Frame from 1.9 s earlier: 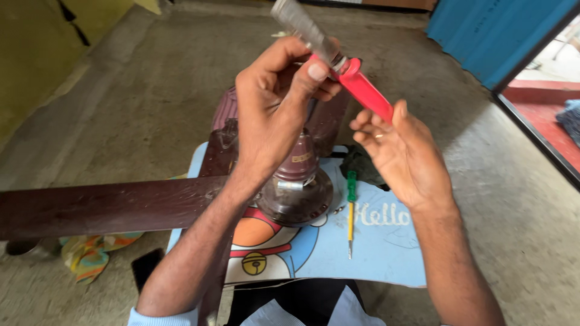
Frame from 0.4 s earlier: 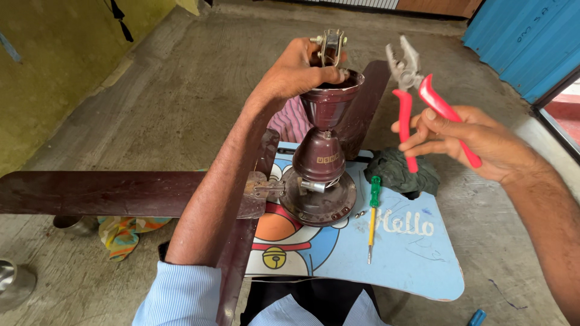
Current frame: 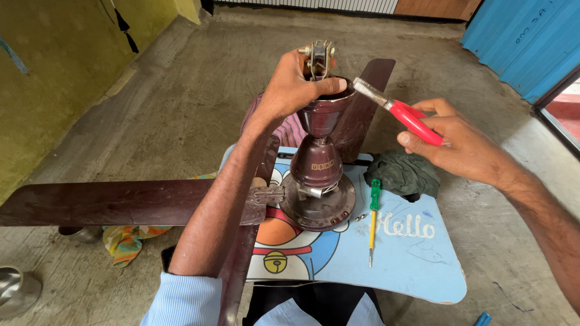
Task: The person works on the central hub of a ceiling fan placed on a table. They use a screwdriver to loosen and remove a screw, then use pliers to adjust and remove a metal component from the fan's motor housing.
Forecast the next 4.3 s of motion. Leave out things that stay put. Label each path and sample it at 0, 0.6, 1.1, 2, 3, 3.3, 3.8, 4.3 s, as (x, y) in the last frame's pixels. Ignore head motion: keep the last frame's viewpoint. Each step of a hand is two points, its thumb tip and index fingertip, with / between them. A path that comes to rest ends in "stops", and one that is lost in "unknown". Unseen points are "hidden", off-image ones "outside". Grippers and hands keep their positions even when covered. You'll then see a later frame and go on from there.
red-handled pliers: (388, 104) (392, 87) (380, 93) (374, 92) (377, 95) (380, 96) (387, 85) (376, 95)
right hand: (405, 144)/(409, 145) (413, 127)/(422, 111) (398, 129)/(406, 117) (397, 130)/(403, 118) (399, 125)/(388, 134) (404, 123)/(388, 138) (403, 129)/(413, 109) (394, 136)/(402, 114)

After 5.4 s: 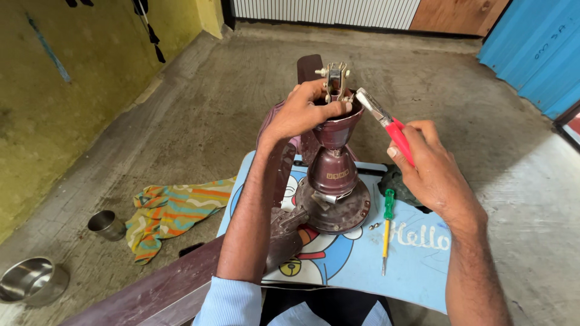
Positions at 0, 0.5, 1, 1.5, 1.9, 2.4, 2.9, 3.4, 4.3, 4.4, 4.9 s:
red-handled pliers: (385, 121) (389, 118) (389, 117) (387, 114) (385, 114) (383, 114) (381, 113) (379, 112) (386, 114) (388, 114) (373, 122)
right hand: (391, 150)/(396, 136) (401, 156)/(406, 134) (403, 156)/(406, 133) (403, 152)/(408, 126) (397, 152)/(401, 130) (391, 149)/(393, 125) (393, 142)/(396, 120) (390, 141)/(403, 129) (396, 146)/(410, 149) (398, 145)/(407, 147) (381, 147)/(365, 145)

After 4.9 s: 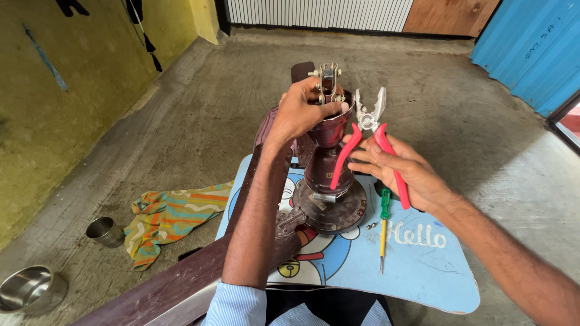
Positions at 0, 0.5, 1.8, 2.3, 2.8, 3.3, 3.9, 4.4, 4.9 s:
red-handled pliers: (368, 122) (384, 152) (380, 104) (376, 106) (370, 108) (366, 113) (366, 113) (370, 118) (371, 117)
left hand: (345, 106)/(339, 92) (343, 103)/(341, 98) (348, 108)/(340, 103) (349, 111)/(335, 108) (346, 109)/(332, 106) (341, 108)/(334, 101) (341, 108)/(334, 102) (351, 116)/(339, 109) (349, 112)/(337, 93)
right hand: (376, 147)/(360, 145) (388, 153)/(378, 157) (395, 128)/(409, 118) (391, 129)/(404, 119) (387, 135)/(399, 115) (382, 149)/(389, 128) (383, 144)/(395, 133) (385, 146)/(398, 133) (385, 149)/(402, 136)

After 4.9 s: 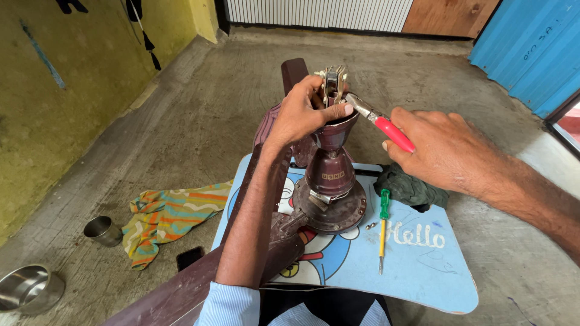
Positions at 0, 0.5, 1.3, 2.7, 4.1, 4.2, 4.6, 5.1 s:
red-handled pliers: (372, 116) (370, 114) (367, 111) (378, 106) (367, 99) (371, 88) (372, 92) (371, 110)
left hand: (350, 111)/(339, 92) (346, 111)/(339, 95) (341, 110)/(333, 87) (344, 111)/(328, 84) (339, 106)/(335, 107) (341, 106)/(334, 106) (337, 108)/(333, 107) (333, 106)/(329, 108)
right hand: (386, 149)/(403, 136) (382, 147)/(406, 137) (395, 134)/(370, 129) (398, 132)/(409, 133) (393, 128)/(401, 115) (393, 121)/(401, 107) (393, 130)/(402, 120) (393, 147)/(398, 136)

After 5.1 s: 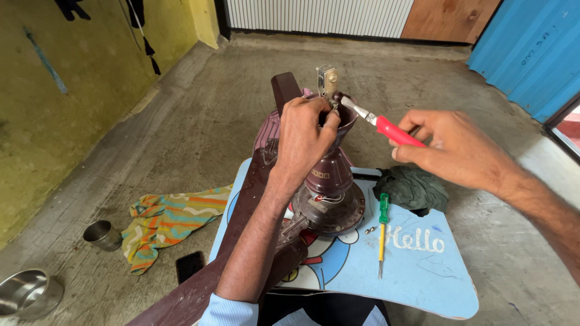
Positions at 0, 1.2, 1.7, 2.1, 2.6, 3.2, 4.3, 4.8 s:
red-handled pliers: (371, 118) (361, 117) (364, 114) (355, 122) (395, 169) (365, 198) (370, 200) (373, 197)
left hand: (334, 114)/(330, 116) (330, 119)/(324, 128) (328, 122)/(321, 134) (331, 121)/(319, 134) (329, 114)/(324, 124) (326, 119)/(322, 117) (371, 203)/(372, 197) (365, 207)/(366, 205)
right hand: (393, 154)/(398, 143) (393, 150)/(409, 142) (390, 152)/(404, 139) (383, 158)/(399, 147) (401, 197)/(400, 196) (358, 221)/(366, 222) (360, 221)/(369, 219) (370, 221)/(371, 220)

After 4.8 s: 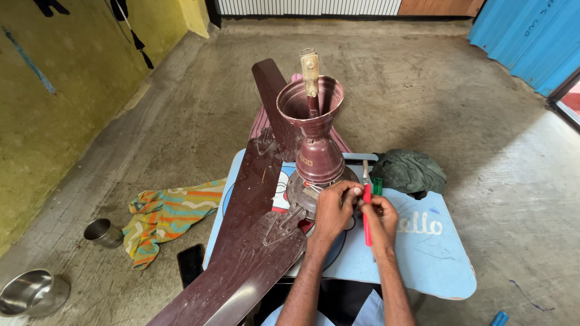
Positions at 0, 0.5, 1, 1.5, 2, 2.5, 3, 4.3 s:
red-handled pliers: (366, 179) (368, 190) (379, 203) (365, 207) (359, 202) (354, 200) (349, 198) (369, 208)
left hand: (357, 190)/(358, 187) (353, 185)/(357, 184) (358, 181)/(362, 179) (359, 181)/(366, 179) (364, 190)/(364, 180) (362, 187)/(362, 178) (353, 185)/(359, 176) (354, 177)/(362, 180)
right hand: (364, 204)/(365, 202) (368, 221)/(366, 208) (389, 231)/(376, 218) (384, 230)/(363, 222) (369, 224)/(351, 216) (361, 226)/(345, 211) (355, 226)/(337, 213) (374, 244)/(370, 230)

